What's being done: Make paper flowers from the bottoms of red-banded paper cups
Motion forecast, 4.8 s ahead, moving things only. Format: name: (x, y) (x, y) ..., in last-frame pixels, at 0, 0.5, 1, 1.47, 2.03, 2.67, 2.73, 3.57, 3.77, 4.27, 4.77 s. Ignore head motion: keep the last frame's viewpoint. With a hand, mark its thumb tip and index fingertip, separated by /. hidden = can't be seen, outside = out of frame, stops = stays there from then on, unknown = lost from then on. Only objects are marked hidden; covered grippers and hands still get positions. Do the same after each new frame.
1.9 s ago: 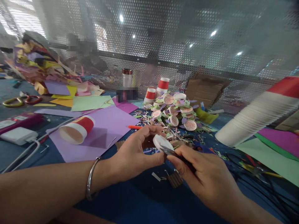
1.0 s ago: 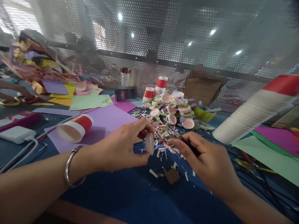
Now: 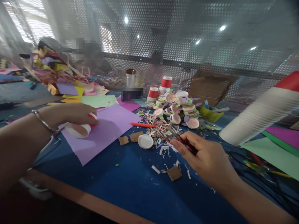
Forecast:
red-banded paper cup: (82, 126) (165, 128) (171, 124) (168, 126) (166, 126) (166, 126) (165, 127) (165, 128) (165, 130) (174, 130) (168, 131)
small dark snips: (183, 141) hidden hidden hidden hidden hidden hidden hidden (187, 141) (189, 135) (191, 129)
left hand: (98, 122)/(93, 119) (167, 113)/(160, 119) (138, 106)/(136, 97) (131, 104)/(129, 101) unknown
right hand: (171, 141)/(182, 150) (181, 130)/(180, 140) (178, 130)/(177, 134) (175, 133)/(173, 134) (172, 135)/(172, 135) (173, 135)/(173, 136) (172, 136)/(172, 136) (173, 137)/(173, 139) (172, 138)/(171, 138) (179, 134)/(176, 138) (180, 130)/(180, 135)

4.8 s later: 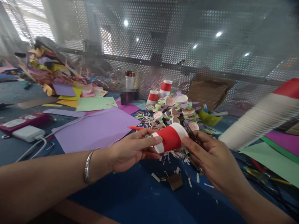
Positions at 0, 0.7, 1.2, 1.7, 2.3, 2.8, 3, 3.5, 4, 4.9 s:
red-banded paper cup: (170, 138) (160, 123) (162, 124) (161, 124) (164, 126) (170, 132) (170, 131) (168, 129) (166, 129) (169, 129)
small dark snips: (192, 136) (170, 145) (168, 144) (166, 144) (168, 145) (169, 150) (170, 150) (175, 150) (174, 150) (169, 146)
left hand: (163, 136)/(162, 136) (161, 136)/(154, 123) (165, 141)/(155, 127) (163, 140)/(151, 127) (161, 142)/(152, 127) (168, 148)/(157, 131) (168, 144)/(157, 131) (167, 138)/(157, 133) (168, 138)/(154, 134) (167, 140)/(157, 134)
right hand: (182, 136)/(181, 141) (175, 144)/(173, 155) (171, 146)/(172, 162) (170, 146)/(173, 164) (170, 144)/(168, 163) (169, 144)/(173, 165) (170, 143)/(174, 164) (172, 135)/(169, 157) (169, 137)/(168, 155) (169, 139)/(173, 159)

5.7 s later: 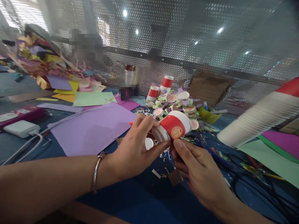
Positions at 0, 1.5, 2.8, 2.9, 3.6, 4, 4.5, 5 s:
red-banded paper cup: (173, 126) (175, 126) (180, 124) (178, 125) (175, 125) (178, 127) stops
left hand: (167, 142)/(161, 130) (168, 132)/(159, 127) (172, 138)/(162, 125) (169, 131)/(161, 127) (170, 142)/(160, 132) (171, 146)/(162, 130) (171, 139)/(159, 130) (171, 138)/(159, 125)

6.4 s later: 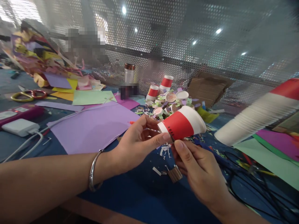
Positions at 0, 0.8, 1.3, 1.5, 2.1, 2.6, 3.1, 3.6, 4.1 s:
red-banded paper cup: (181, 125) (182, 123) (177, 124) (179, 124) (176, 125) (174, 126) (174, 125) (178, 123) (177, 122)
left hand: (172, 135)/(159, 128) (173, 138)/(161, 126) (171, 136)/(158, 129) (171, 137)/(158, 128) (170, 140)/(157, 134) (169, 140)/(157, 133) (168, 141)/(157, 134) (171, 142)/(160, 123) (167, 137)/(157, 121)

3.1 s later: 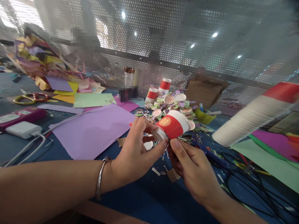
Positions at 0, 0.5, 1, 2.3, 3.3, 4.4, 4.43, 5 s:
red-banded paper cup: (172, 126) (175, 125) (174, 124) (174, 127) (175, 133) (172, 136) (172, 136) (168, 146)
white paper cup bottom: hidden hidden (156, 129) (161, 135) (161, 135) (161, 137) (161, 137) (157, 134)
left hand: (166, 142)/(156, 135) (169, 142)/(158, 125) (165, 137)/(156, 123) (169, 140)/(156, 133) (170, 141)/(156, 133) (169, 143)/(155, 134) (169, 143)/(155, 134) (161, 136)/(154, 128)
right hand: (172, 140)/(173, 160) (174, 139)/(172, 157) (175, 139)/(175, 158) (171, 143)/(175, 162) (171, 144)/(175, 163) (170, 144)/(174, 163) (170, 144)/(174, 163) (180, 135)/(182, 152)

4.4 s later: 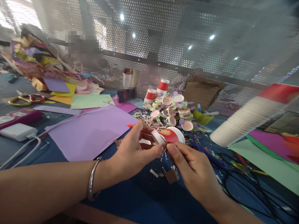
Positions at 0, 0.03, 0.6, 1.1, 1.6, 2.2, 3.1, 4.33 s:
red-banded paper cup: (170, 137) (170, 137) (166, 147) (170, 161) (177, 174) (181, 163) (166, 161) (149, 163)
small dark snips: hidden hidden hidden (188, 137) (178, 142) (183, 141) (184, 148) (164, 144)
white paper cup bottom: (158, 139) (158, 139) (154, 136) (148, 129) (144, 125) (146, 127) (154, 136) (147, 127)
left hand: (167, 144)/(153, 135) (166, 145)/(153, 135) (158, 137)/(152, 129) (150, 126)/(146, 126) (146, 126)/(144, 120) (149, 126)/(147, 124) (157, 134)/(156, 129) (143, 121)/(152, 117)
right hand: (168, 145)/(172, 164) (168, 145)/(172, 164) (178, 137)/(179, 154) (177, 135)/(182, 145) (172, 147)/(171, 153) (179, 139)/(188, 149) (172, 147)/(169, 150) (160, 150)/(153, 149)

